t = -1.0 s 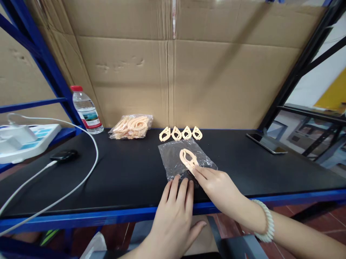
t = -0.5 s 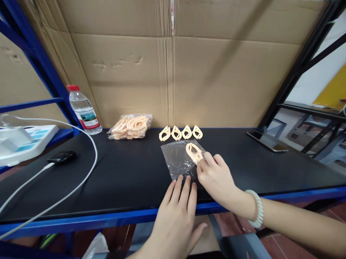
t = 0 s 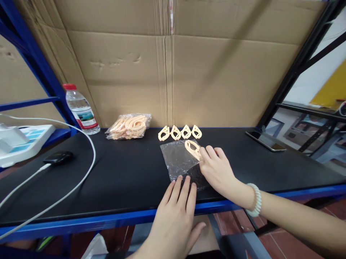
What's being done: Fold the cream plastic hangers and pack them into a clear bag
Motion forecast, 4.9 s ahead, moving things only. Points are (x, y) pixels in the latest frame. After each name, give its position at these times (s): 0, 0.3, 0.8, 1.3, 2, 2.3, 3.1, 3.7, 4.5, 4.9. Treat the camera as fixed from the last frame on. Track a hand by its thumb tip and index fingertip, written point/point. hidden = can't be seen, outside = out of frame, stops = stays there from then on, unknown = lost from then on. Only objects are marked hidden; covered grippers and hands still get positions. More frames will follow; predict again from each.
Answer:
clear plastic bag: (184, 162) (187, 163) (191, 165) (191, 165) (192, 164) (192, 164) (191, 164) (190, 161) (186, 162) (188, 165)
cream folding hanger: (196, 132) (196, 132) (197, 132) (202, 134) (210, 140) (219, 151) (243, 179) (206, 181) (170, 154) (170, 157)
left hand: (206, 220)/(196, 185) (202, 222)/(199, 189) (188, 205)/(189, 182) (187, 208)/(189, 182) (189, 208)/(190, 182) (189, 207)/(190, 181) (190, 208)/(189, 182) (195, 198)/(188, 170) (182, 191)/(185, 168) (181, 197)/(185, 174)
right hand: (203, 160)/(203, 164) (209, 168)/(209, 172) (204, 132)/(193, 129) (213, 132)/(202, 133) (224, 150)/(214, 143) (235, 164)/(222, 158) (291, 218)/(271, 199) (251, 227)/(225, 203) (179, 179)/(173, 176) (182, 187)/(173, 168)

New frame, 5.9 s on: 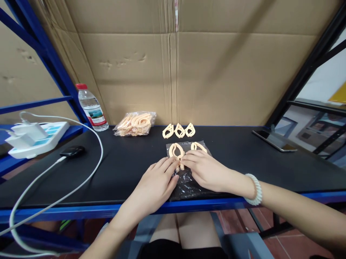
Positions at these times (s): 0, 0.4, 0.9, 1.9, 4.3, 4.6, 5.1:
cream folding hanger: (190, 130) (190, 130) (191, 130) (230, 165) (212, 191) (199, 160) (202, 152)
left hand: (178, 175)/(181, 162) (174, 172)/(174, 149) (177, 177)/(178, 154) (178, 179)/(181, 159) (186, 165)/(186, 169) (188, 158)/(189, 162) (206, 193)/(206, 181)
right hand: (192, 170)/(180, 169) (212, 125)/(203, 126) (197, 127)/(188, 127) (242, 192)/(231, 176) outside/(230, 239) (208, 183)/(200, 176) (207, 165)/(209, 170)

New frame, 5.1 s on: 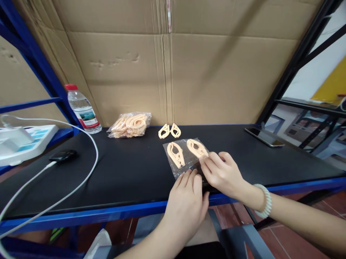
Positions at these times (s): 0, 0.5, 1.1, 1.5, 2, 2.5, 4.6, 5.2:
cream folding hanger: (198, 151) (198, 151) (198, 151) (184, 150) (184, 150) (183, 150) (191, 150) (192, 150)
cream folding hanger: (198, 150) (196, 149) (193, 150) (194, 149) (194, 149) (191, 149) (235, 156) (223, 151)
left hand: (203, 190)/(203, 179) (210, 199)/(201, 178) (209, 190)/(194, 172) (216, 188)/(195, 162) (217, 185)/(197, 160) (212, 184)/(202, 169) (190, 187)/(191, 184) (205, 186)/(205, 180)
right hand: (204, 163)/(206, 168) (205, 159)/(204, 160) (202, 162)/(193, 155) (216, 158)/(212, 160) (209, 166)/(202, 163) (203, 160)/(198, 148) (266, 183)/(258, 168) (216, 161)/(203, 153)

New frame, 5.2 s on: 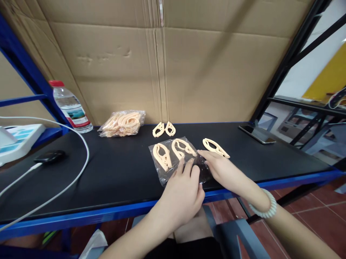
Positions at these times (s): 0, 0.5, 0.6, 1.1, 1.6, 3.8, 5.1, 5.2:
clear plastic bag: (178, 162) (178, 164) (178, 164) (181, 164) (178, 165) (182, 166) (185, 166) (185, 166)
cream folding hanger: (183, 149) (185, 151) (185, 150) (192, 149) stops
cream folding hanger: (216, 149) (216, 149) (216, 149) (214, 147) (215, 148) (215, 192) (179, 149) (179, 149)
left hand: (198, 184)/(199, 178) (197, 185)/(201, 180) (196, 186)/(200, 180) (204, 191)/(195, 168) (201, 186)/(193, 174) (167, 175)/(177, 163) (173, 182)/(178, 176) (173, 183)/(177, 180)
right hand: (210, 159)/(197, 152) (211, 168)/(190, 159) (213, 170)/(190, 160) (221, 155)/(209, 151) (209, 156)/(198, 155) (271, 245)/(243, 224) (192, 131)/(188, 131) (185, 128)/(179, 129)

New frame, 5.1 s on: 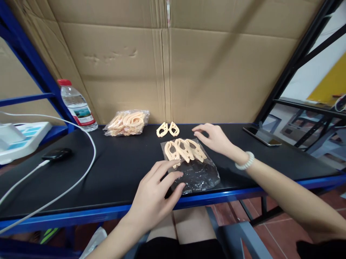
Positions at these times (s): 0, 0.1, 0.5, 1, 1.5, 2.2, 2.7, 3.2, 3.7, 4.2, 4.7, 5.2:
clear plastic bag: (190, 166) (190, 166) (191, 165) (191, 165) (191, 165) (191, 165) (191, 165) (190, 164) (189, 163) (183, 165) (186, 163) (186, 163)
cream folding hanger: (174, 129) (174, 129) (174, 130) (197, 136) (213, 145) (218, 154) (227, 171) (207, 189) (173, 152) (170, 152) (173, 152) (173, 152)
cream folding hanger: (162, 129) (162, 129) (162, 129) (162, 129) (162, 129) (162, 129) (162, 129) (162, 129) (162, 129) (162, 129) (162, 130) (174, 134)
left hand: (179, 182)/(184, 176) (179, 184)/(183, 181) (176, 186)/(183, 172) (176, 188)/(184, 175) (177, 186)/(184, 174) (178, 185)/(184, 173) (177, 182)/(185, 177) (179, 176)/(185, 166) (173, 183)/(186, 162) (174, 181)/(179, 164) (149, 181)/(148, 196) (154, 169)/(157, 182)
right hand: (197, 132)/(192, 132) (190, 128)/(183, 129) (179, 126)/(172, 126) (214, 142)/(201, 138) (226, 158)/(216, 151) (229, 188)/(220, 165) (259, 205)/(242, 188) (257, 250)/(229, 226) (177, 172)/(173, 168) (185, 185)/(176, 180) (171, 130)/(161, 126) (183, 135)/(178, 132)

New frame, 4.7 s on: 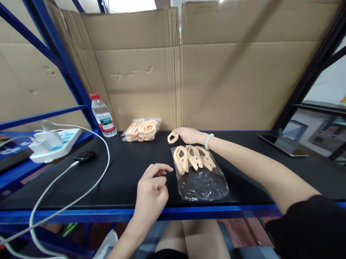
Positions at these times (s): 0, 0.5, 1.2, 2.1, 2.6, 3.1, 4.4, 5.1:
clear plastic bag: (199, 172) (199, 172) (199, 172) (202, 175) (203, 175) (203, 173) (208, 169) (207, 172)
cream folding hanger: (205, 158) (205, 158) (205, 158) (205, 158) (205, 158) (205, 158) (210, 153) (214, 161)
cream folding hanger: (180, 160) (180, 160) (180, 160) (180, 160) (180, 160) (180, 160) (187, 161) (185, 164)
cream folding hanger: (194, 157) (194, 157) (194, 157) (194, 157) (194, 157) (194, 157) (200, 155) (201, 163)
cream folding hanger: (182, 158) (182, 158) (182, 158) (182, 158) (182, 158) (182, 158) (191, 160) (188, 162)
cream folding hanger: (173, 137) (185, 141) (222, 152) (240, 186) (251, 190) (223, 196) (204, 154) (209, 161)
left hand: (161, 186)/(160, 200) (166, 175)/(169, 187) (161, 182)/(167, 188) (186, 191)/(191, 196) (186, 188)/(191, 190) (195, 180)/(206, 169) (200, 194)/(203, 187) (174, 185)/(177, 190)
right hand: (182, 136)/(172, 132) (193, 142)/(188, 139) (237, 163)/(226, 155) (268, 217)/(251, 199) (289, 226)/(274, 207) outside/(244, 224) (242, 165)/(236, 157) (238, 183)/(227, 182)

